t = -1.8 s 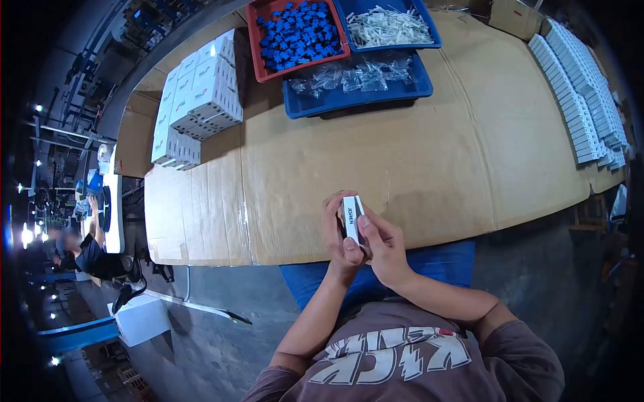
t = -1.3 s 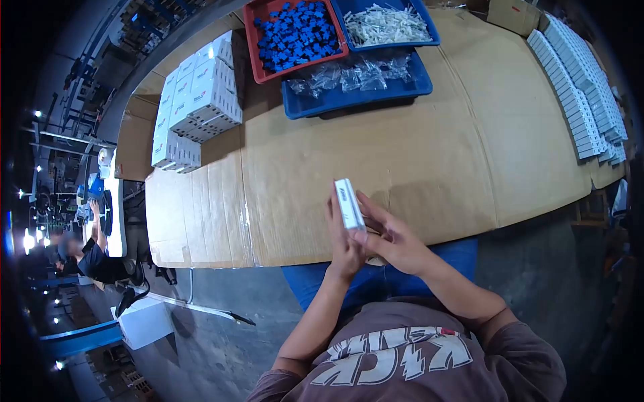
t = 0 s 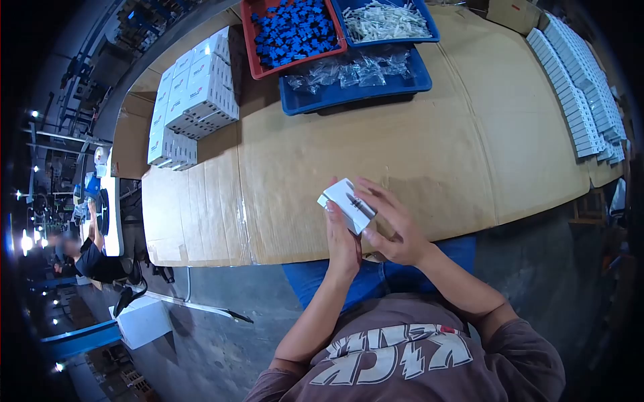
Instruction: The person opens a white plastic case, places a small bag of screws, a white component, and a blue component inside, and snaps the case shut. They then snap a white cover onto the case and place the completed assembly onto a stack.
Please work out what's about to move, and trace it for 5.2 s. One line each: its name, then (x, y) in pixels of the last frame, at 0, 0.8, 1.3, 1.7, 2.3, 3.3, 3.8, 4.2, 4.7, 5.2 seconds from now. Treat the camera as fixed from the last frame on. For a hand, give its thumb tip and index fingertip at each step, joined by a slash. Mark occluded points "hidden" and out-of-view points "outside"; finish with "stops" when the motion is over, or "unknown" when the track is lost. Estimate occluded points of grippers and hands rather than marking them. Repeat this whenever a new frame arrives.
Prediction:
white plastic case base: (343, 209) (338, 212) (354, 210) (339, 205) (328, 201) (328, 180) (326, 176) stops
white plastic case lid: (351, 204) (346, 205) (363, 207) (353, 207) (402, 163) (395, 172) stops
small clear plastic bag: hidden hidden hidden hidden hidden hidden hidden hidden (363, 75) (350, 70)
left hand: (328, 202)/(335, 181) (331, 204)/(344, 190) (377, 235)/(329, 179) (346, 216)/(336, 181) (313, 199)/(314, 179) (353, 211)/(345, 186) (354, 214)/(343, 187) (346, 214)/(336, 193) (345, 212)/(338, 195) (329, 209)/(326, 195)
right hand: (368, 230)/(358, 194) (365, 224)/(355, 201) (364, 206)/(355, 187) (362, 232)/(358, 198) (415, 174)/(412, 160) (404, 200)/(400, 183) (399, 97)/(396, 91) (361, 78)/(371, 85) (366, 82)/(368, 78) (352, 75)/(352, 74)

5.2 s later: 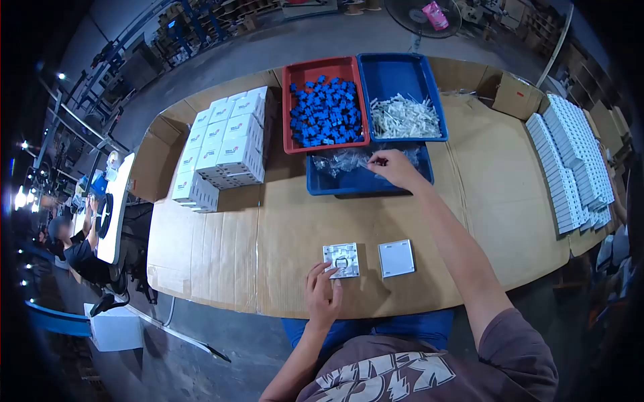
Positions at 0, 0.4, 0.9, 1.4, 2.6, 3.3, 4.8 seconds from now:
small clear plastic bag: (369, 163) (369, 228) (369, 242) (365, 246) (366, 255) (366, 254) (371, 272)
left hand: (336, 281)/(335, 270) (358, 226)/(364, 223) (361, 230)/(360, 230) (358, 233)/(358, 234) (357, 237)/(363, 237) (370, 268)/(368, 236) (372, 256)/(382, 262)
right hand: (370, 168)/(369, 167) (380, 228)/(376, 228) (373, 243)/(374, 243) (370, 248)/(370, 246) (374, 248)/(369, 241) (375, 252)/(367, 243) (374, 250)/(363, 262)

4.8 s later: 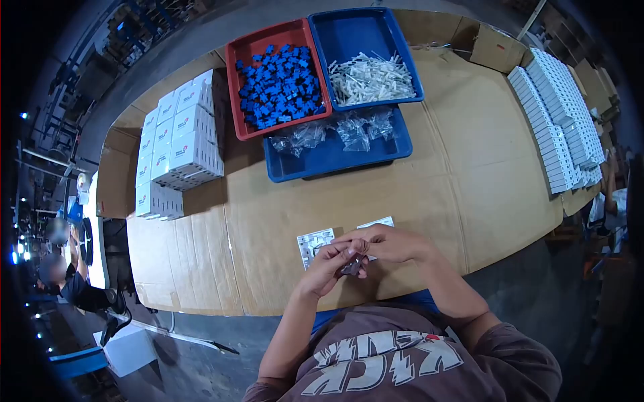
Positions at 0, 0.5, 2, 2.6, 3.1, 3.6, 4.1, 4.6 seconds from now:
small clear plastic bag: (351, 265) (347, 258) (319, 242) (329, 259) (330, 258) (331, 256) (331, 251) (339, 271)
small metal screw: hidden hidden (355, 176) (331, 244) hidden hidden hidden hidden
left hand: (351, 247)/(363, 250) (338, 239)/(362, 250) (297, 230)/(326, 225) (323, 238)/(339, 239) (320, 243)/(336, 241) (322, 243)/(338, 242) (318, 237)/(345, 234) (332, 256)/(354, 252)
right hand: (351, 243)/(341, 253) (392, 83)/(390, 79) (354, 173)/(356, 170) (340, 244)/(334, 243) (320, 247)/(318, 250) (323, 245)/(320, 250) (365, 143)/(358, 144) (384, 71)/(373, 67)

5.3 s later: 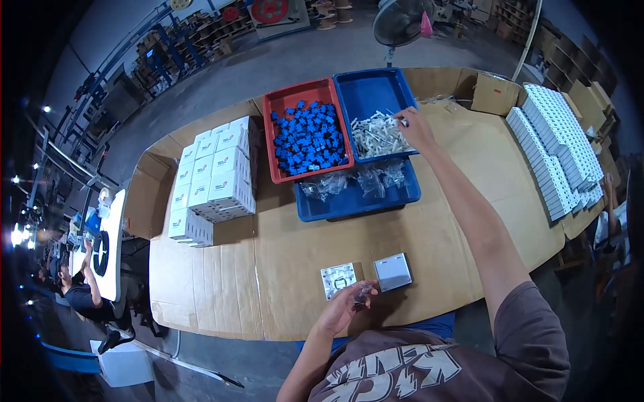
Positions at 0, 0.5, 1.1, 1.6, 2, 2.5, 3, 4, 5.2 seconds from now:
small clear plastic bag: (361, 296) (358, 285) (361, 276) (363, 289) (362, 289) (363, 289) (362, 294) (361, 298) (368, 295)
small metal screw: (401, 122) (413, 151) (365, 261) hidden hidden hidden hidden hidden hidden
white wall plug: hidden hidden hidden hidden hidden hidden hidden (374, 116) (400, 141)
left hand: (356, 285)/(374, 283) (346, 276)/(365, 276) (348, 265)/(367, 264) (355, 278)/(369, 278) (350, 276)/(367, 277) (355, 276)/(369, 278) (354, 280)/(366, 279) (351, 287)/(372, 287) (359, 286)/(380, 287)
right hand: (399, 121)/(396, 115) (405, 151)/(407, 148) (372, 260)/(371, 255) (370, 284)/(361, 283) (361, 277)/(356, 282) (357, 280)/(350, 280) (356, 285)/(349, 286) (382, 114)/(380, 114) (409, 140)/(400, 132)

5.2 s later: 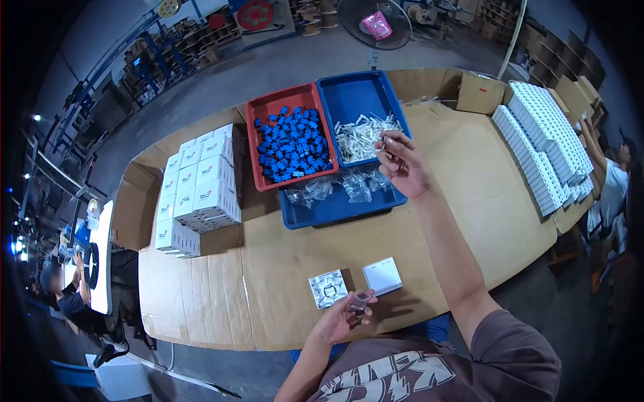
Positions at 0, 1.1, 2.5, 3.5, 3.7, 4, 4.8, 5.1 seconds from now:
small clear plastic bag: (358, 301) (348, 292) (348, 295) (351, 300) (354, 300) (352, 300) (350, 289) (354, 287)
white wall plug: (383, 144) (346, 282) hidden (347, 306) (349, 306) (348, 305) (347, 297) (351, 294)
white wall plug: hidden hidden hidden (359, 119) (359, 119) (367, 106) (357, 261) (357, 273)
left hand: (348, 293)/(370, 293) (338, 282)/(354, 281) (335, 283)/(352, 281) (345, 294)/(359, 285) (346, 295)/(360, 286) (345, 294)/(360, 287) (333, 282)/(356, 279) (341, 278)/(361, 276)
right hand: (392, 142)/(383, 134) (352, 284)/(349, 281) (339, 287)/(338, 290) (368, 116)/(364, 111) (366, 119)/(363, 114) (365, 113)/(364, 106) (361, 261)/(357, 254) (361, 274)/(359, 268)

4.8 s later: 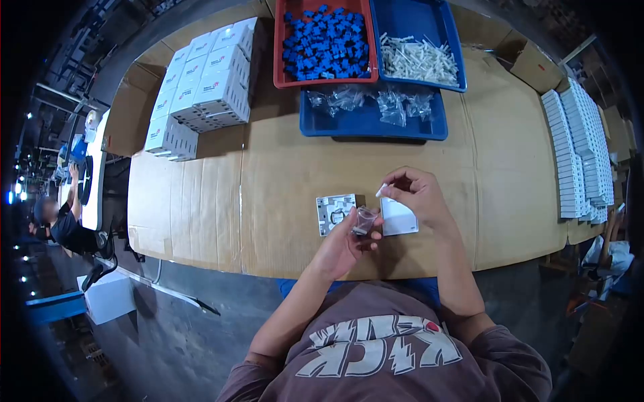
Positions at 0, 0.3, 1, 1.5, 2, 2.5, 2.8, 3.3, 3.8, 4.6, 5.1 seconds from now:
small clear plastic bag: (364, 222) (370, 220) (365, 234) (368, 225) (366, 228) (368, 229) (363, 234) (368, 234) (368, 235) (375, 245) (364, 268)
white wall plug: (381, 190) (379, 205) (369, 220) hidden hidden hidden hidden hidden hidden hidden hidden
thin translucent plastic sleeve: hidden hidden hidden hidden hidden hidden hidden (490, 37) (491, 69) (381, 234) hidden
left hand: (347, 208)/(373, 211) (357, 206)/(380, 209) (357, 217)/(374, 219) (357, 211)/(374, 212) (354, 212)/(374, 214) (354, 215)/(380, 217) (351, 222)/(376, 223) (358, 223)/(380, 224) (358, 222)/(381, 222) (363, 236)/(383, 232) (353, 255)/(372, 249)
right hand: (386, 191)/(382, 182) (383, 207)/(382, 200) (376, 223)/(370, 222) (374, 214)/(363, 213) (374, 212)/(367, 216) (437, 64)/(430, 60) (428, 65)/(423, 64) (514, 45)/(510, 36) (504, 82)/(501, 74) (385, 237)/(382, 232) (376, 279)/(372, 266)

